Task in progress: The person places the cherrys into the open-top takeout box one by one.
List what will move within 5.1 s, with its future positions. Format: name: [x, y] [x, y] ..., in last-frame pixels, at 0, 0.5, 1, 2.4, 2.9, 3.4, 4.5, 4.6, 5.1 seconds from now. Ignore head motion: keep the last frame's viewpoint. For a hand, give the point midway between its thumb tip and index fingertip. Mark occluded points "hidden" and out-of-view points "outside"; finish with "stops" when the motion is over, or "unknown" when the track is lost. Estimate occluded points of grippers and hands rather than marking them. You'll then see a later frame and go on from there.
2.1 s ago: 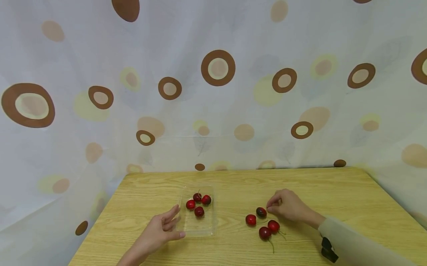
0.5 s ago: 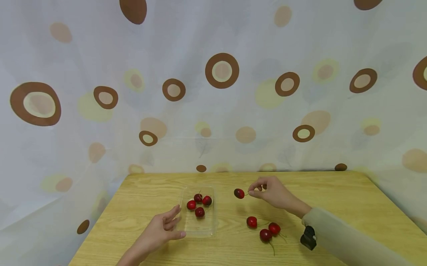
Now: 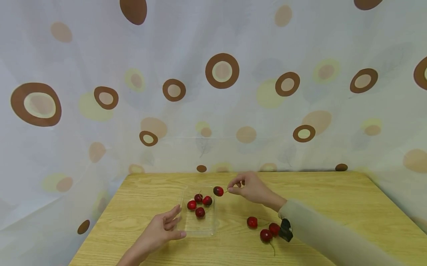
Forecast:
red cherry with a dark patch: [218, 191] [200, 198] [193, 201] [189, 222] stops
red cherry: [274, 229] [274, 229] [274, 229] [274, 229] [274, 229] [274, 229] [272, 225] [271, 223] [271, 219]
right hand: [233, 188] [215, 193] [207, 196] [247, 190] [284, 207] [287, 233] [288, 224] [288, 223] [287, 218]

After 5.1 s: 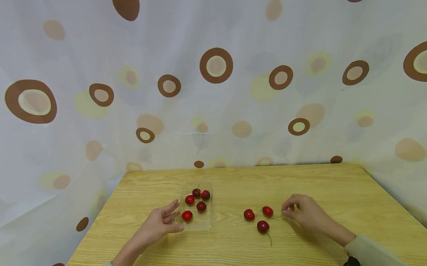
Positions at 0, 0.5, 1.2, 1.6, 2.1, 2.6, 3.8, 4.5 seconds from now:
red cherry: [268, 211] [267, 206] [251, 190] [236, 185] [220, 185] [207, 190] [191, 200] [192, 208]
right hand: [283, 210] [282, 203] [267, 188] [252, 183] [237, 182] [223, 185] [205, 194] [242, 187]

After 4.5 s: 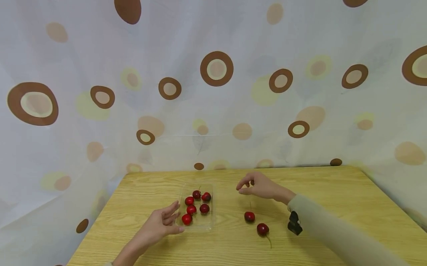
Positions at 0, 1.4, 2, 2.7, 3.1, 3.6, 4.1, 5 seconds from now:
red cherry: [250, 217] [250, 219] [248, 216] [248, 215] [250, 214] [250, 215] [243, 208] [215, 193]
right hand: [242, 189] [263, 208] [261, 206] [263, 207] [265, 208] [265, 205] [258, 198] [233, 184]

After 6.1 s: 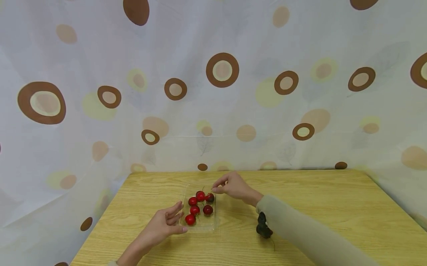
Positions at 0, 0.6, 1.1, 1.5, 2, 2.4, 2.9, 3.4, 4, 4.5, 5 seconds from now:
dark red cherry: [266, 232] [266, 232] [266, 232] [266, 232] [266, 232] [266, 232] [268, 224] [261, 221] stops
right hand: [217, 188] [213, 189] [224, 186] [257, 192] [279, 228] [280, 245] [278, 235] [274, 224] [275, 220] stops

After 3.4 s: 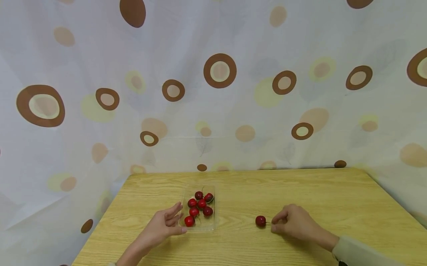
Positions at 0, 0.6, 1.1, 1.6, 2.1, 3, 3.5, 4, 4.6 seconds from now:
dark red cherry: [261, 221] [261, 221] [261, 220] [260, 218] [259, 218] [252, 210] [237, 203] [218, 200] [203, 204]
right hand: [274, 224] [275, 219] [275, 217] [275, 216] [275, 215] [268, 203] [255, 196] [236, 191] [220, 194]

